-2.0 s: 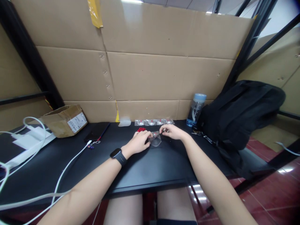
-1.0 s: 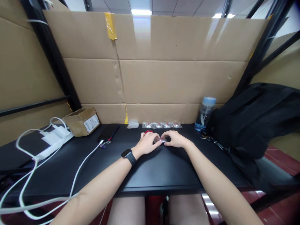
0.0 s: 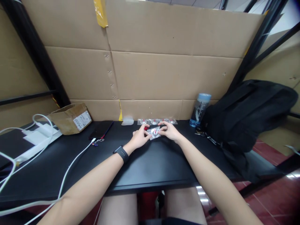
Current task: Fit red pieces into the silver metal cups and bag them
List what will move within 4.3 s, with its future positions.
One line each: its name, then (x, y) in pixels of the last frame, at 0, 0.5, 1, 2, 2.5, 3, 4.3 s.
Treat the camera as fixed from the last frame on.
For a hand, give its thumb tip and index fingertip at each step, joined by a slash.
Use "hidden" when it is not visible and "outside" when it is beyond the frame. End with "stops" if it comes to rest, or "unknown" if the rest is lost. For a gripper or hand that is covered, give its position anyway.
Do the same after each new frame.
small clear plastic bag: (154, 133) (156, 124) (152, 121) hidden hidden hidden hidden
left hand: (151, 136)/(150, 128) (144, 137)/(144, 136) (139, 133)/(140, 131) (131, 126)/(129, 123) (129, 124)/(126, 121) (140, 132)/(144, 128) (139, 132)/(143, 131)
right hand: (157, 134)/(158, 126) (159, 123)/(161, 118) (151, 121)/(152, 118) (129, 145)/(123, 141) (129, 148)/(123, 143) (166, 132)/(166, 126) (163, 130)/(163, 127)

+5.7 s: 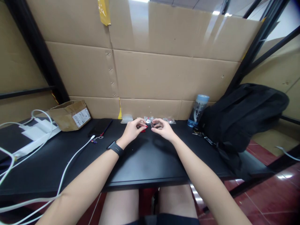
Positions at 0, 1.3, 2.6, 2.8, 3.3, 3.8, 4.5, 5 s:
silver metal cup: (153, 124) (152, 131) (157, 138) stops
silver metal cup: hidden hidden (166, 124) (157, 123) (150, 125) (150, 124) stops
small red piece: (145, 126) (154, 130) (159, 136) (159, 136) hidden hidden hidden hidden
small red piece: hidden hidden (141, 127) (144, 125) (147, 125) stops
left hand: (147, 127)/(146, 124) (139, 127)/(141, 125) (142, 127)/(142, 126) (144, 125)/(144, 125) (147, 125)/(148, 126) stops
right hand: (152, 130)/(152, 122) (155, 131)/(155, 132) (163, 127)/(164, 124) (155, 127)/(156, 121) (149, 130)/(151, 123) (148, 129)/(151, 124) (149, 131)/(152, 123) (150, 130)/(153, 122)

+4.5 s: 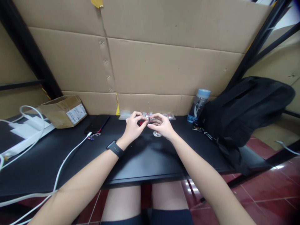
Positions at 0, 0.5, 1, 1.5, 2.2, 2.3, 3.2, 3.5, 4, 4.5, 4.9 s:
silver metal cup: (157, 134) (157, 134) (157, 134) (157, 134) (157, 134) (157, 134) (157, 134) (157, 134) (151, 126) stops
silver metal cup: (150, 121) (151, 119) (151, 119) (150, 120) (152, 124) (152, 125) (146, 132) (149, 129) (149, 125) stops
small red piece: hidden hidden hidden hidden hidden hidden hidden (159, 131) (152, 126) stops
small red piece: (147, 121) (147, 120) (147, 120) (147, 120) (149, 124) (150, 124) (148, 129) (146, 127) (147, 126) hidden hidden
left hand: (147, 121)/(147, 121) (147, 120)/(148, 121) (148, 121)/(148, 120) (147, 121)/(148, 121) (149, 123)/(149, 124) (149, 122)/(149, 122) (149, 129)/(149, 130) (148, 127)/(148, 129) (147, 124)/(148, 125) (150, 125)/(149, 126) (121, 122)/(124, 118)
right hand: (148, 127)/(151, 119) (149, 125)/(152, 118) (150, 125)/(153, 117) (148, 126)/(151, 120) (150, 125)/(151, 127) (151, 127)/(152, 129) (151, 129)/(152, 127) (158, 133)/(159, 133) (150, 125)/(152, 126) (149, 125)/(148, 121) (148, 128)/(148, 121)

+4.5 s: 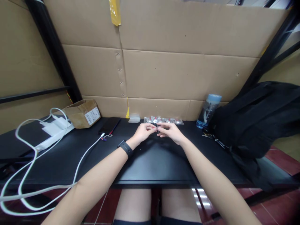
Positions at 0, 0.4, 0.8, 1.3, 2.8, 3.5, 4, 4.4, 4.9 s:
silver metal cup: (158, 130) (158, 130) (159, 130) (163, 126) (175, 132) (171, 131) (168, 130) hidden hidden
silver metal cup: (157, 129) (157, 130) (157, 129) (161, 126) (173, 132) (169, 131) (166, 129) hidden hidden
small clear plastic bag: hidden hidden (134, 119) (144, 120) (163, 132) (163, 132) (163, 136) (166, 135) (165, 131)
left hand: (158, 129)/(157, 130) (130, 124)/(133, 121) (132, 124)/(137, 123) (142, 121)/(144, 119) (164, 147)/(165, 140) (164, 147)/(167, 141) (161, 146)/(166, 144) (160, 136)/(161, 133) (160, 133)/(157, 136)
right hand: (157, 129)/(156, 124) (157, 132)/(156, 125) (157, 133)/(156, 126) (160, 129)/(160, 121) (171, 138)/(171, 134) (169, 138)/(168, 133) (167, 134)/(165, 129) (173, 136)/(171, 133) (170, 132)/(172, 132)

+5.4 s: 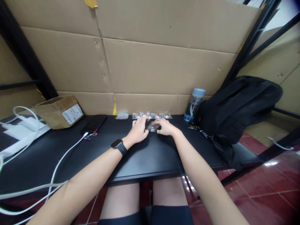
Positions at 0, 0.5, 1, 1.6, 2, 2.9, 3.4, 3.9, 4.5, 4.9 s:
small clear plastic bag: (153, 126) (151, 128) (149, 130) (148, 128) (148, 122) (155, 115) hidden hidden hidden hidden
silver metal cup: hidden hidden hidden hidden hidden (164, 125) (163, 124) (163, 126) (155, 121) (146, 122)
left hand: (145, 130)/(150, 120) (148, 131)/(150, 128) (147, 133)/(149, 129) (144, 125)/(145, 121) (143, 123)/(142, 118) (133, 125)/(136, 124) (139, 130)/(139, 130) (140, 130)/(139, 132) (142, 124)/(142, 126) (144, 124)/(144, 124)
right hand: (158, 131)/(152, 126) (153, 134)/(151, 128) (151, 136)/(146, 126) (150, 130)/(149, 119) (152, 126)/(152, 118) (156, 116)/(157, 111) (162, 128)/(161, 124) (163, 129)/(162, 123) (154, 127)/(153, 119) (145, 128)/(145, 119)

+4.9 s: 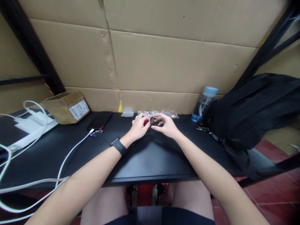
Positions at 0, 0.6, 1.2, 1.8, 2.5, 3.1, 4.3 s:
silver metal cup: (153, 121) (154, 121) (157, 131) (159, 134) stops
small red piece: (149, 121) (152, 122) (159, 129) (160, 133) stops
silver metal cup: hidden hidden hidden (169, 126) (157, 121) (152, 121) (151, 127)
small red piece: hidden hidden hidden hidden (148, 120) (148, 120) (153, 126)
left hand: (151, 122)/(151, 123) (152, 122)/(151, 122) (143, 126)/(145, 126) (143, 127)/(143, 129) (148, 121)/(149, 122) (150, 121)/(151, 123) (154, 128)/(154, 126)
right hand: (152, 127)/(153, 118) (154, 121)/(154, 124) (159, 127)/(159, 129) (171, 131)/(170, 125) (157, 127)/(156, 119) (151, 127)/(153, 118) (154, 123)/(154, 127)

